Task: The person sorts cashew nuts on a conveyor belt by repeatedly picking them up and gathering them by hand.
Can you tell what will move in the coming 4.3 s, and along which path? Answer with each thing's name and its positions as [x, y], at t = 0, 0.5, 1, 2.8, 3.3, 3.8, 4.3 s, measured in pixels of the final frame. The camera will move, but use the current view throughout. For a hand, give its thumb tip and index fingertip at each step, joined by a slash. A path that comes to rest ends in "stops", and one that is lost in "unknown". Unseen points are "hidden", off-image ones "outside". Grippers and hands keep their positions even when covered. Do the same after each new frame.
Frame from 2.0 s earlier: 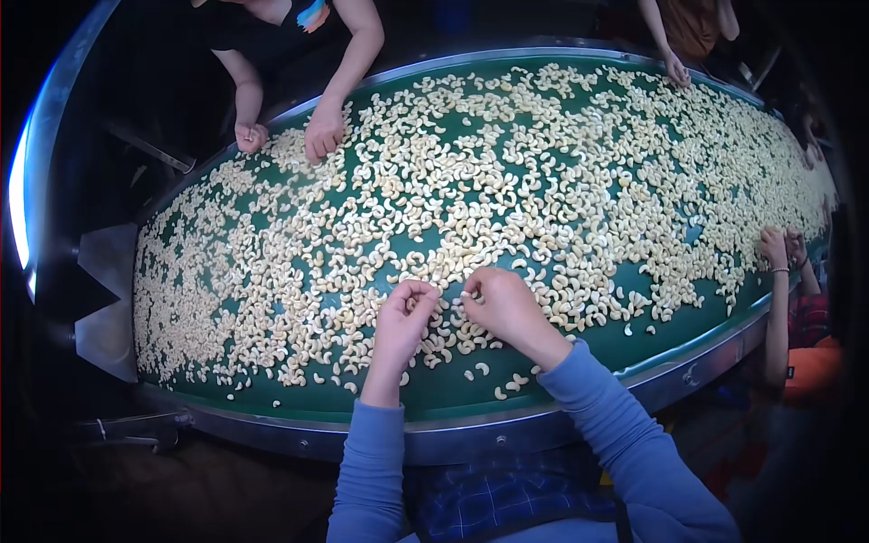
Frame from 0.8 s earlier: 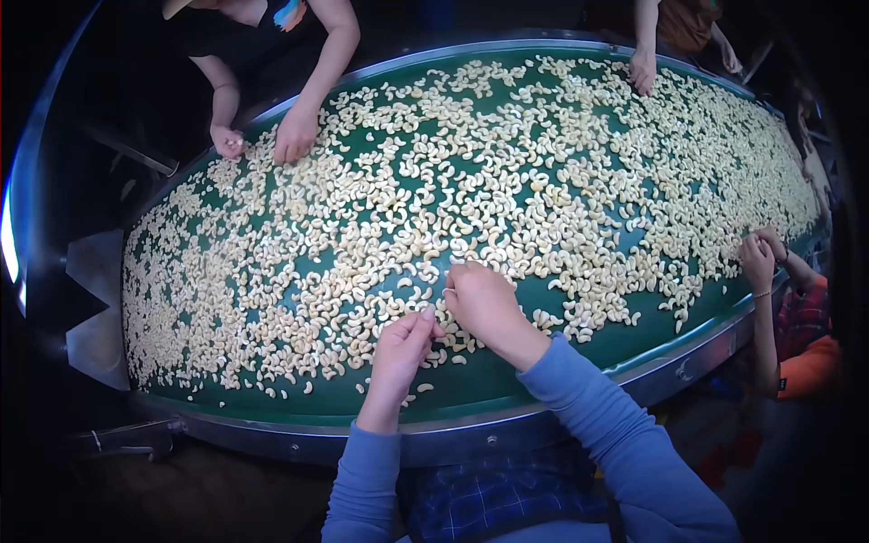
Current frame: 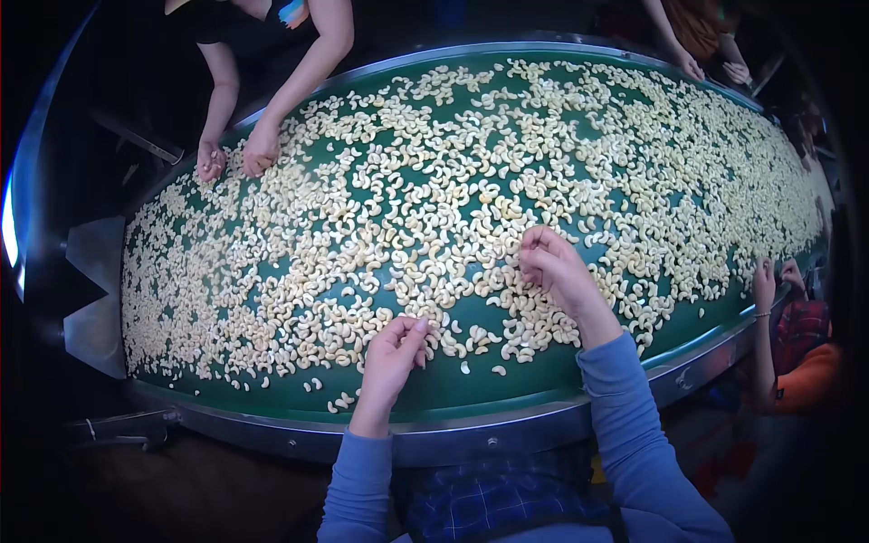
left hand: [423, 320]/[431, 330] [447, 315]/[443, 323] [506, 213]/[496, 213] unknown
right hand: [519, 247]/[522, 250] [530, 268]/[532, 271] [593, 299]/[595, 324] unknown

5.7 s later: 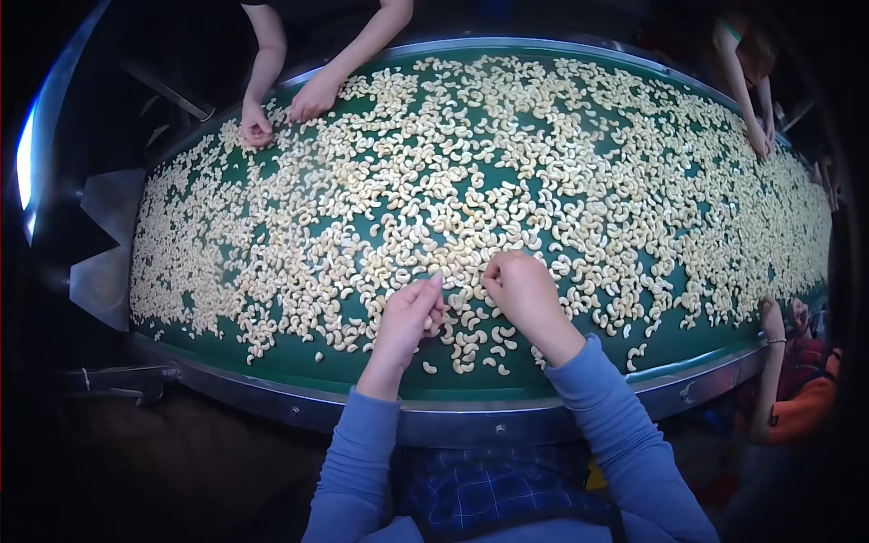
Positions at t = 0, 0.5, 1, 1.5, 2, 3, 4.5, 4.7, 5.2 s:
handful of cashew nuts: hidden hidden hidden [636, 331] [674, 326] [721, 317] hidden hidden hidden
left hand: [434, 277]/[444, 300] [455, 262]/[446, 265] [609, 304]/[608, 308] [502, 241]/[504, 234] [543, 223]/[538, 218] [605, 236]/[599, 226] [724, 229]/[718, 235] [718, 232]/[711, 236] [764, 259]/[764, 276]
right hand: [488, 279]/[495, 277] [500, 288]/[507, 284] [579, 299]/[564, 299] [630, 305]/[632, 315] [670, 301]/[673, 309] [719, 296]/[721, 303] [776, 310]/[773, 317] [781, 306]/[778, 313] [781, 263]/[781, 258]

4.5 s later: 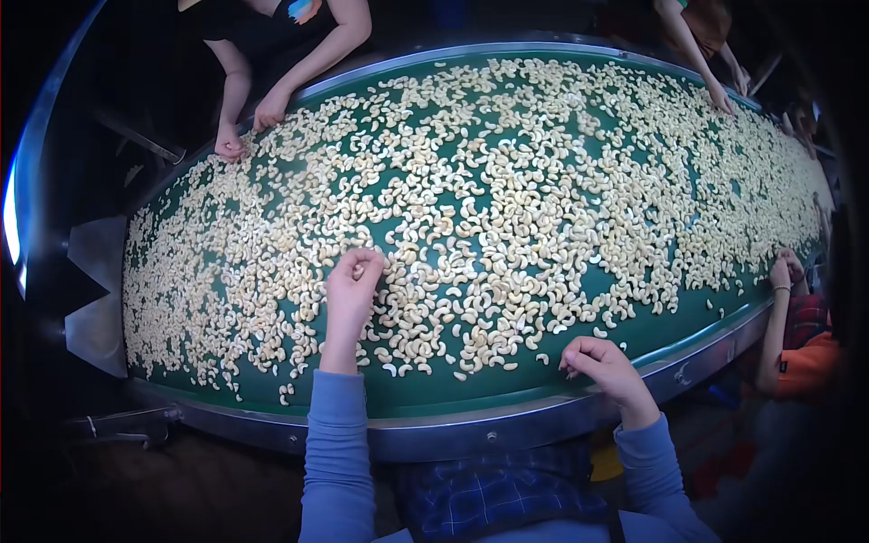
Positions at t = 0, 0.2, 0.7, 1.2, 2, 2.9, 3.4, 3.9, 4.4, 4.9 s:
left hand: [377, 256]/[378, 264] [396, 255]/[386, 263] [486, 280]/[494, 307] [562, 275]/[558, 286] [608, 223]/[604, 230] [566, 172]/[552, 177] [599, 205]/[585, 213] [706, 251]/[706, 266] [720, 203]/[714, 206] [742, 213]/[739, 216]
right hand: [568, 355]/[564, 366] [584, 348]/[578, 358] [606, 266]/[609, 257] [620, 243]/[619, 240] [638, 231]/[639, 232] [724, 262]/[723, 277] [742, 264]/[737, 274] [748, 236]/[744, 243] [732, 226]/[730, 226] [755, 220]/[752, 221]

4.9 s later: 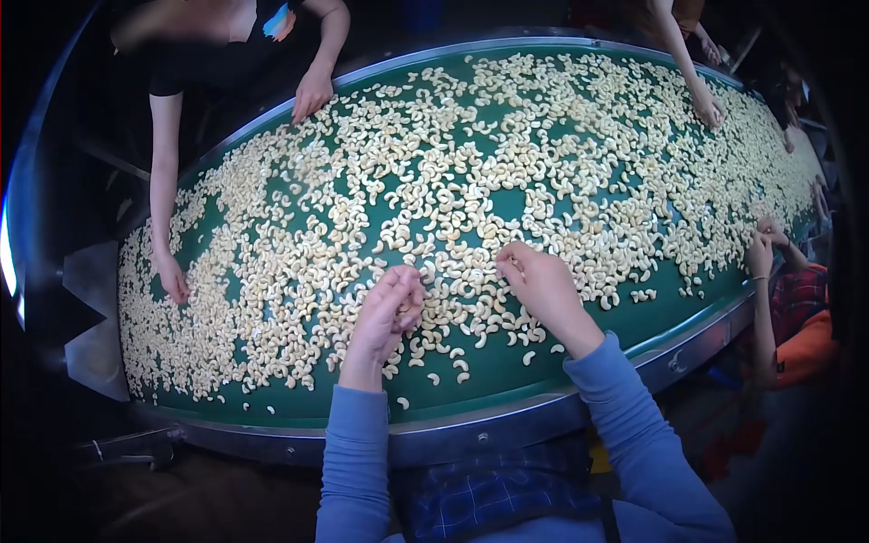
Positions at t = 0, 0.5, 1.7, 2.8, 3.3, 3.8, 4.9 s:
handful of cashew nuts: [523, 316] [563, 309] hidden hidden hidden hidden [751, 244]
left hand: [406, 271]/[416, 275] [431, 276]/[424, 277] [478, 283]/[491, 295] [663, 225]/[654, 234] [669, 227]/[663, 240] [689, 213]/[684, 216] [732, 226]/[729, 231]
right hand: [504, 263]/[508, 264] [546, 281]/[542, 304] [615, 243]/[618, 236] [692, 229]/[689, 240] [671, 217]/[672, 217] [725, 215]/[726, 220] [747, 245]/[744, 253]

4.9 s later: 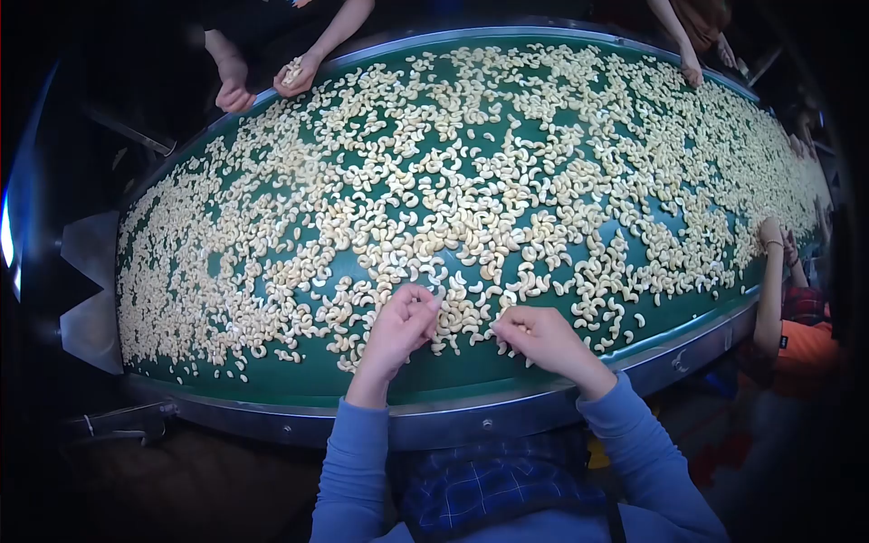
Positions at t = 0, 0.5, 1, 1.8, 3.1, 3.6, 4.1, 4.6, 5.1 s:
handful of cashew nuts: [523, 329] [572, 337] [566, 282] [664, 265] [686, 297] [710, 291] [726, 283] [743, 276] [751, 274]
left hand: [436, 300]/[437, 306] [482, 341]/[473, 338] [507, 310]/[518, 324] [592, 236]/[585, 234] [679, 273]/[694, 282] [703, 268]/[717, 277] [719, 261]/[731, 268] [736, 257]/[746, 263] [744, 255]/[755, 262]
right hand: [497, 330]/[500, 339] [553, 315]/[549, 329] [552, 281]/[556, 278] [653, 243]/[645, 254] [710, 232]/[711, 225] [710, 207]/[710, 200] [703, 191]/[700, 188] [742, 236]/[741, 212] [756, 233]/[756, 231]

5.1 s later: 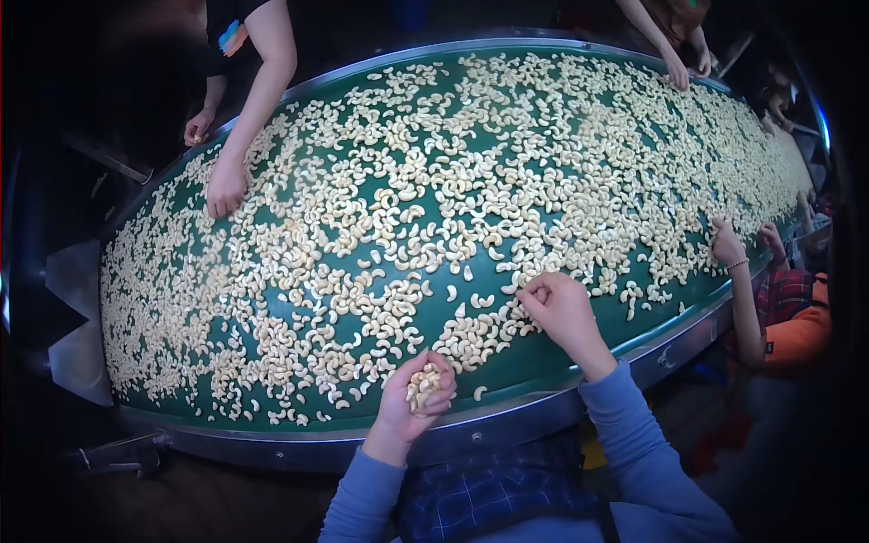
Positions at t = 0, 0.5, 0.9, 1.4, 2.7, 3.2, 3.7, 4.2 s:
handful of cashew nuts: [422, 387] [463, 385] [486, 377] [503, 377] [648, 313] [674, 301] [688, 283] [709, 276]
left hand: [420, 353]/[440, 368] [458, 351]/[478, 364] [477, 344]/[500, 353] [488, 347]/[513, 353] [640, 288]/[657, 299] [667, 277]/[681, 288] [678, 262]/[693, 265] [700, 257]/[713, 265]
right hand: [526, 296]/[533, 290] [542, 306]/[548, 305] [521, 328]/[525, 322] [497, 317]/[500, 311] [628, 207]/[627, 204] [591, 210]/[590, 208] [701, 226]/[696, 234] [686, 180]/[689, 180]

